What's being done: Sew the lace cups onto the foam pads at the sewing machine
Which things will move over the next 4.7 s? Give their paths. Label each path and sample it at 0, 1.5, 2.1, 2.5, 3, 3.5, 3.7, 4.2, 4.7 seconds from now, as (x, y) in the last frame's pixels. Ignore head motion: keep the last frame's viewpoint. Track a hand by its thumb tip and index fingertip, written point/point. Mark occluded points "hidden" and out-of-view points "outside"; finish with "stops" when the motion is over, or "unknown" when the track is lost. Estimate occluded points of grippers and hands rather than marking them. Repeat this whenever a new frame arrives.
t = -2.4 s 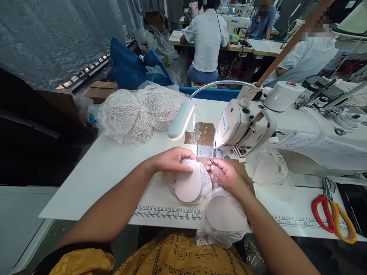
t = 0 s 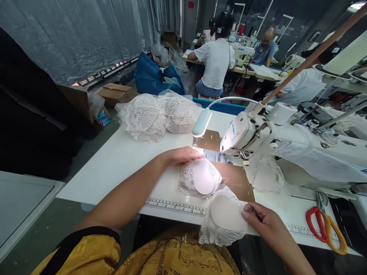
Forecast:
dark metal thread snips: (255, 212) (223, 168) (224, 169) (223, 172) (223, 170) (212, 173) (212, 173) (209, 171) (215, 171)
left hand: (204, 157)/(204, 164) (201, 163)/(199, 161) (203, 161)/(199, 159) (193, 164)/(194, 168) (202, 167)/(201, 168) (204, 169)/(203, 173) (204, 168)/(202, 174) (203, 168)/(197, 177) (195, 170)/(196, 166)
right hand: (243, 212)/(246, 217) (216, 168)/(219, 173) (218, 170)/(217, 171) (219, 172)/(219, 175) (219, 171)/(217, 162) (209, 175)/(207, 163) (210, 175)/(207, 163) (209, 176)/(204, 164) (211, 172)/(212, 156)

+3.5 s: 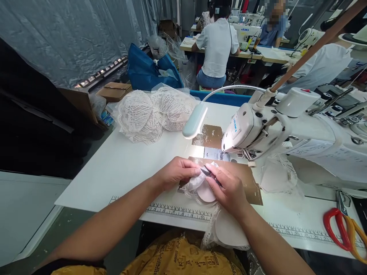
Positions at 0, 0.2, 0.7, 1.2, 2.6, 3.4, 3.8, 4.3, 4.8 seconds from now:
white lace cup with foam pad: (202, 186) (202, 186) (203, 186) (201, 186) (200, 189) (201, 194) (200, 192) stops
dark metal thread snips: (212, 176) (212, 176) (208, 173) (216, 172) (210, 173) (213, 175) (218, 185) (201, 194) (210, 172)
left hand: (202, 172)/(203, 175) (202, 171)/(202, 177) (201, 171)/(196, 180) (193, 172)/(195, 167) (202, 169)/(195, 180) (204, 176)/(201, 183) (200, 177)/(195, 176) (194, 166)/(187, 163) (193, 165)/(191, 164)
right hand: (209, 178)/(206, 165) (210, 178)/(206, 165) (208, 178)/(203, 166) (212, 173)/(213, 155) (207, 175)/(205, 162) (209, 173)/(208, 176) (211, 185)/(210, 189) (201, 194)/(201, 197) (206, 174)/(201, 168)

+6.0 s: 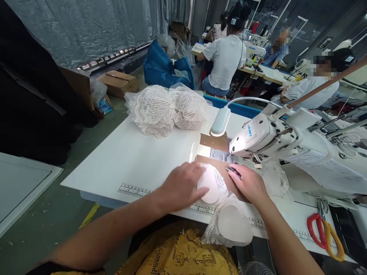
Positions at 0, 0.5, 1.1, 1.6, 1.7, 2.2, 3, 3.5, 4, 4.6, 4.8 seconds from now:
white lace cup with foam pad: (209, 185) (215, 183) (215, 180) (215, 177) (215, 177) (213, 176) (214, 170) stops
dark metal thread snips: (235, 172) (259, 180) stops
left hand: (204, 184)/(205, 174) (212, 171)/(220, 177) (220, 173)/(224, 163) (219, 172)/(226, 162) (219, 172)/(226, 162) (217, 171)/(226, 160) (221, 171)/(223, 167) (220, 171)/(221, 168) (220, 172)/(224, 166) stops
right hand: (232, 171)/(228, 167) (225, 179)/(221, 178) (227, 174)/(225, 165) (227, 172)/(226, 170) (227, 172)/(226, 170) (226, 171)/(226, 168) (232, 174)/(226, 176) (235, 170)/(232, 176) (253, 168)/(258, 185) (233, 172)/(228, 169) (233, 174)/(225, 166)

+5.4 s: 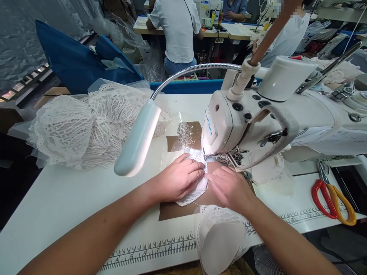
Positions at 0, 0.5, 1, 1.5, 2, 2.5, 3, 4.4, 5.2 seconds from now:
white lace cup with foam pad: (192, 180) (192, 180) (191, 174) (191, 172) (191, 171) (192, 169) (188, 163) (193, 184) (193, 176)
left hand: (199, 180)/(206, 174) (199, 181)/(207, 173) (197, 178)/(206, 174) (193, 179)/(207, 175) (197, 175)/(207, 169) (198, 173)/(206, 166) (196, 170)/(203, 160) (199, 193)/(209, 183) (200, 176)/(205, 164)
right hand: (216, 181)/(206, 177) (214, 174)/(206, 168) (215, 177)/(207, 173) (216, 175)/(207, 170) (216, 172)/(205, 164) (217, 174)/(206, 166) (215, 172)/(205, 164) (216, 179)/(206, 174) (216, 175)/(208, 174)

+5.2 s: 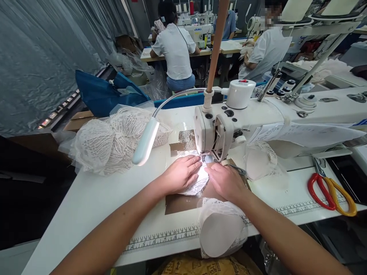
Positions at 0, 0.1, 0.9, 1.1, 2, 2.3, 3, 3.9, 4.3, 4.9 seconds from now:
white lace cup with foam pad: (193, 176) (192, 176) (189, 169) (187, 165) (164, 197) (120, 221) (90, 156) hidden hidden hidden
white lace cup with foam pad: (222, 229) (222, 229) (222, 229) (222, 229) (168, 219) (149, 216) hidden hidden hidden hidden
dark metal thread snips: (241, 173) (241, 173) (241, 173) (241, 173) (241, 173) (241, 173) hidden (272, 193) (276, 189) (263, 191)
foam pad with loose white lace: (260, 161) (260, 161) (260, 161) (260, 161) (260, 161) (260, 161) (260, 161) (260, 190) (245, 220) (180, 252)
left hand: (198, 174)/(203, 164) (198, 175)/(204, 167) (197, 174)/(203, 166) (195, 171)/(201, 162) (157, 195)/(163, 182) (114, 208)/(113, 212) (98, 157)/(85, 135) (242, 214)/(258, 197) (229, 219)/(227, 213) (171, 235)/(162, 225)

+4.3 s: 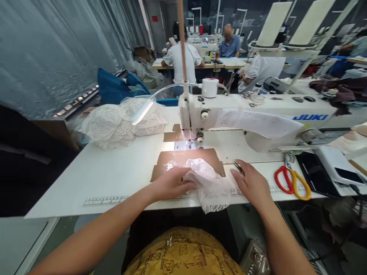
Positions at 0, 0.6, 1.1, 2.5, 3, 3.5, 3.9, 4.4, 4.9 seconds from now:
dark metal thread snips: (240, 169) (232, 172) stops
foam pad with loose white lace: (206, 183) (155, 188) (146, 193) (154, 204) (158, 194) (160, 204) (160, 194) (165, 186) (155, 196)
foam pad with loose white lace: hidden hidden (123, 181) (104, 179) stops
left hand: (195, 183)/(196, 182) (146, 178)/(142, 177) (98, 170)/(111, 173) (139, 220)/(151, 197) (140, 219)/(159, 190) (147, 211)/(157, 205) (145, 196)/(147, 187) (159, 213)/(157, 206) (152, 199)/(158, 189)
right hand: (233, 170)/(233, 163) (167, 187)/(169, 161) (144, 168)/(152, 171) (152, 210)/(157, 212) (162, 195)/(162, 201) (167, 194)/(177, 189) (169, 188)/(174, 196) (174, 175)/(177, 182) (156, 194)/(160, 197)

